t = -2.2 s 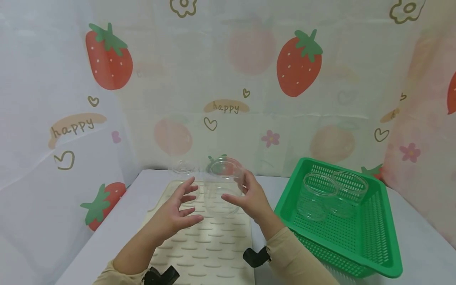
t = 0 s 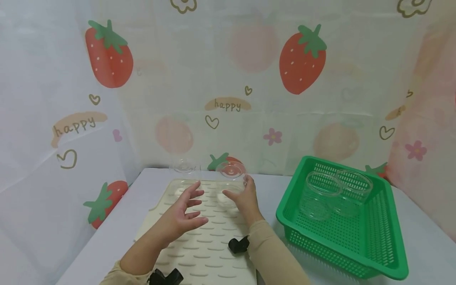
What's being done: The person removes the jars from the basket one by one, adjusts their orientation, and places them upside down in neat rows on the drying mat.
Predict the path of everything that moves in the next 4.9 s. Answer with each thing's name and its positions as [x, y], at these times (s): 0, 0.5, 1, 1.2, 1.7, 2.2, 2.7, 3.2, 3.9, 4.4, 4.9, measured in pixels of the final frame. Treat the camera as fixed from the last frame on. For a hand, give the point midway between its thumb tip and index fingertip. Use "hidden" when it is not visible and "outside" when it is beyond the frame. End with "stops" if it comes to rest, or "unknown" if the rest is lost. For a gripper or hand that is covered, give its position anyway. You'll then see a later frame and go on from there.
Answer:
right hand: [232, 179] [232, 180] [238, 177] [238, 174] [234, 166] [235, 166] [247, 170] [283, 168] [322, 165] [329, 167] [329, 168]

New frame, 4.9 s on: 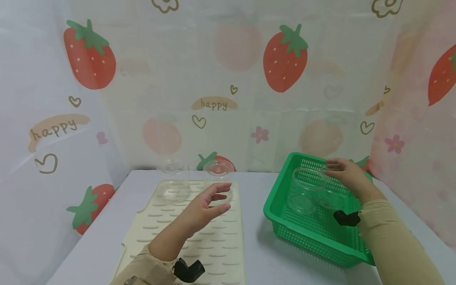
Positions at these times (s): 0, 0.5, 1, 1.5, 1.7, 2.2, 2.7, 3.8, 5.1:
clear plastic jar: [305, 191] [305, 191] [304, 194] [303, 198] [303, 199] [301, 200] [299, 200] [296, 201] [304, 190]
right hand: [314, 164] [311, 168] [311, 170] [311, 174] [312, 180] [307, 189] [301, 187] [293, 187] [301, 176]

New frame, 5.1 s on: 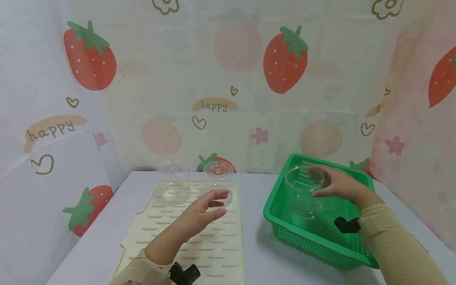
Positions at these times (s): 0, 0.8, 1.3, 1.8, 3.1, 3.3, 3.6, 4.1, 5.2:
clear plastic jar: [304, 192] [307, 181] [307, 171] [295, 171] [248, 172] [246, 172] [242, 173] [239, 174] [230, 176]
left hand: [226, 197] [223, 196] [222, 195] [218, 194] [224, 195] [225, 194] [225, 191] [220, 186] [207, 175]
right hand: [301, 178] [305, 168] [304, 160] [294, 160] [261, 162] [259, 163] [255, 164] [253, 166] [246, 175]

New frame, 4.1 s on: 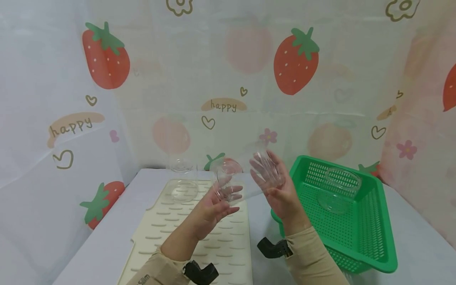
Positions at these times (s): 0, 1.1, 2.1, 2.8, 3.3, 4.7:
clear plastic jar: [248, 173] [240, 175] [237, 184] [233, 191] [231, 200] [227, 192]
left hand: [230, 184] [217, 174] [214, 180] [214, 184] [216, 188] [206, 182]
right hand: [262, 167] [255, 175] [261, 160] [241, 177] [231, 195] [229, 182]

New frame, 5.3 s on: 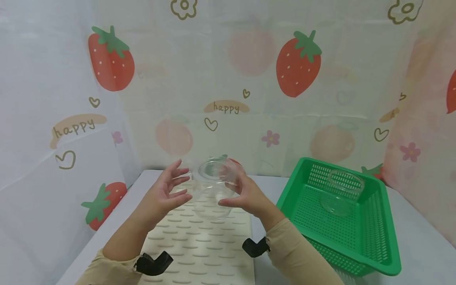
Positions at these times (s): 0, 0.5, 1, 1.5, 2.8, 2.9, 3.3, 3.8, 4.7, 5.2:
clear plastic jar: [214, 189] [190, 198] [171, 218] [167, 225] [177, 222] stops
left hand: [187, 175] [166, 177] [150, 180] [151, 179] [152, 179] [153, 178] [159, 174] [183, 165] [228, 160] [244, 163]
right hand: [219, 179] [196, 191] [178, 206] [173, 214] [184, 203] [187, 200] [195, 186] [217, 172] [262, 156] [282, 155]

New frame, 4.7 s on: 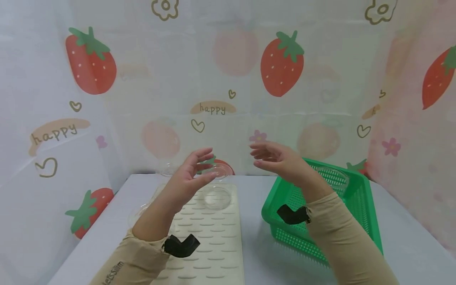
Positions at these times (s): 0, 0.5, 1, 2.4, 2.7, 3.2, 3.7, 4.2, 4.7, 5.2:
clear plastic jar: [331, 182] [331, 182] [331, 182] [331, 182] [327, 187] [312, 187] [302, 189] [299, 188] stops
left hand: [213, 161] [229, 163] [240, 166] unknown
right hand: [247, 156] [267, 154] [292, 152] [328, 162] [327, 164] [315, 172] [306, 180] [299, 178] [295, 178] [293, 178]

